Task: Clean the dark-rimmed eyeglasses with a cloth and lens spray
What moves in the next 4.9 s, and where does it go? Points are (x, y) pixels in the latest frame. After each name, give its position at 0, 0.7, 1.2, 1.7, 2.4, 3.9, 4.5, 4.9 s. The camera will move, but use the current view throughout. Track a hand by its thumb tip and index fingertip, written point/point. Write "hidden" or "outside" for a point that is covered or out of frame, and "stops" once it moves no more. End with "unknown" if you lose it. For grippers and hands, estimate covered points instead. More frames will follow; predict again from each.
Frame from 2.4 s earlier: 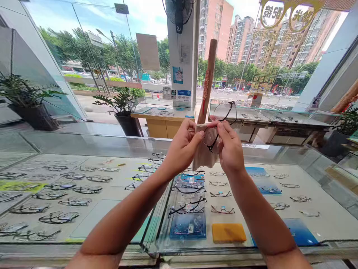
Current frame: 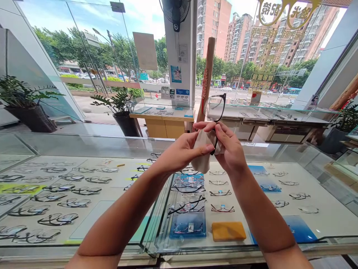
dark-rimmed eyeglasses: (216, 123) (215, 122) (215, 122) (210, 122) (212, 124) (209, 124) (211, 122) (214, 122)
left hand: (216, 147)/(212, 149) (220, 145)/(215, 143) (219, 139)/(212, 145) (213, 130)/(198, 148) (217, 147)/(211, 152) (217, 137)/(209, 148) (222, 150)/(216, 145) (217, 144)/(212, 150)
right hand: (215, 124)/(206, 133) (216, 122)/(205, 132) (214, 124)/(201, 132) (215, 128)/(194, 127) (213, 124)/(208, 132) (211, 128)/(198, 130) (214, 125)/(201, 126) (216, 122)/(203, 124)

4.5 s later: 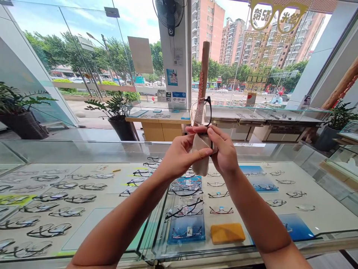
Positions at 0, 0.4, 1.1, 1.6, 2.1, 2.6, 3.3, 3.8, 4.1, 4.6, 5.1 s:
dark-rimmed eyeglasses: (205, 125) (208, 125) (207, 125) (211, 124) (197, 136) (196, 137) (198, 136) (199, 136) (199, 136) (198, 136) (196, 137)
beige cleaning cloth: (201, 154) (202, 153) (200, 153) (196, 148) (184, 141) (182, 142) (184, 141) (185, 140) (185, 140) stops
left hand: (216, 152)/(211, 147) (211, 147)/(207, 152) (213, 145)/(209, 146) (196, 127)/(198, 137) (178, 115)/(183, 126) (183, 120)/(187, 129) (188, 124)/(189, 128) (194, 132)/(192, 125) (194, 132)/(194, 128) (195, 134)/(194, 128) (192, 128)/(190, 132)
right hand: (208, 128)/(195, 129) (210, 124)/(197, 127) (208, 126)/(201, 135) (212, 123)/(208, 134) (197, 134)/(195, 146) (197, 136)/(196, 148) (200, 132)/(200, 147) (201, 132)/(202, 145) (201, 131)/(201, 147) (200, 132)/(201, 147) (198, 135)/(201, 150)

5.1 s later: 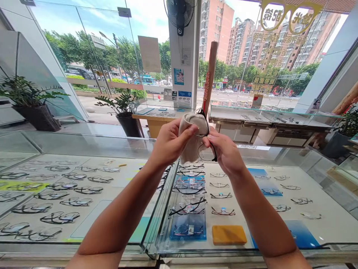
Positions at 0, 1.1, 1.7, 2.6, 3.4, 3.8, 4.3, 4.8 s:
dark-rimmed eyeglasses: (204, 136) (199, 138) (200, 139) (203, 136) (203, 136) (203, 135) (201, 135) (197, 139)
left hand: (201, 127)/(198, 131) (192, 117)/(189, 133) (194, 121)/(192, 128) (207, 135)/(199, 126) (209, 136)/(199, 126) (211, 131)/(198, 128) (209, 129)/(197, 131) (200, 122)/(190, 132)
right hand: (206, 134)/(208, 149) (199, 140)/(200, 154) (199, 139)/(201, 154) (204, 135)/(206, 148) (203, 135)/(205, 148) (203, 135)/(204, 149) (201, 137)/(202, 152) (196, 141)/(198, 156)

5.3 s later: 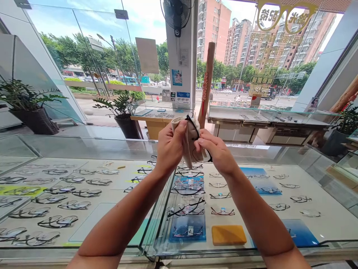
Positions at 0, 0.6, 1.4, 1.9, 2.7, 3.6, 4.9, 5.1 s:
dark-rimmed eyeglasses: (197, 139) (204, 137) (199, 138) (193, 143) (211, 134) (202, 123) (202, 118) (203, 119)
beige cleaning cloth: (187, 138) (190, 139) (190, 140) (186, 142) (174, 132) (162, 130) (163, 125) (164, 126)
left hand: (186, 119)/(185, 133) (197, 131)/(194, 132) (205, 133)/(195, 132) (189, 118)/(184, 137) (199, 147)/(186, 114) (194, 137)/(169, 104) (193, 132)/(175, 105) (192, 132)/(177, 106)
right hand: (197, 138)/(201, 154) (203, 132)/(206, 146) (196, 138)/(200, 151) (189, 143)/(194, 157) (214, 132)/(216, 147) (259, 117)/(251, 123) (214, 133)/(227, 114) (215, 134)/(228, 114)

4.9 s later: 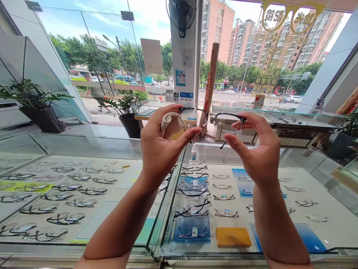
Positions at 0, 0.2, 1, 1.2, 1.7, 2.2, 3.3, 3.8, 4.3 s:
left hand: (201, 133)/(184, 106) (201, 133)/(187, 108) (199, 131)/(189, 112) (200, 130)/(189, 113) (200, 132)/(192, 112) (200, 131)/(191, 115) (203, 133)/(190, 118) (203, 132)/(190, 115) (200, 131)/(187, 115)
right hand: (223, 135)/(236, 116) (224, 136)/(237, 116) (228, 132)/(239, 112) (230, 133)/(240, 112) (229, 134)/(242, 111) (229, 134)/(241, 109) (228, 133)/(234, 116) (228, 133)/(236, 112) (228, 131)/(237, 111)

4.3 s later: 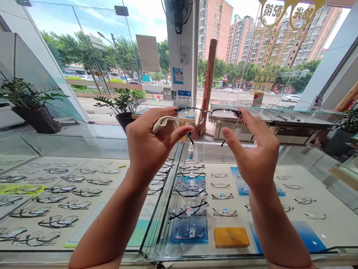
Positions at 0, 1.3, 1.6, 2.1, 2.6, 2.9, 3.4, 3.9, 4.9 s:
dark-rimmed eyeglasses: (208, 117) (206, 112) (206, 112) (202, 115) (208, 118) (209, 120) (211, 121) (215, 135) (215, 135)
beige cleaning cloth: (165, 126) (168, 130) (171, 129) (169, 131) (174, 129) (174, 129) (178, 130) (187, 140) (180, 135)
left hand: (194, 130)/(180, 112) (195, 130)/(171, 100) (196, 126)/(175, 99) (194, 128)/(164, 102) (199, 129)/(177, 104) (201, 129)/(183, 106) (203, 131)/(186, 106) (209, 144)/(202, 116) (208, 141)/(194, 111)
right hand: (224, 129)/(233, 107) (219, 128)/(236, 100) (221, 131)/(244, 99) (221, 132)/(240, 99) (243, 117)/(231, 116) (244, 116)/(230, 116) (241, 119)/(229, 116) (217, 135)/(217, 140) (217, 132)/(216, 138)

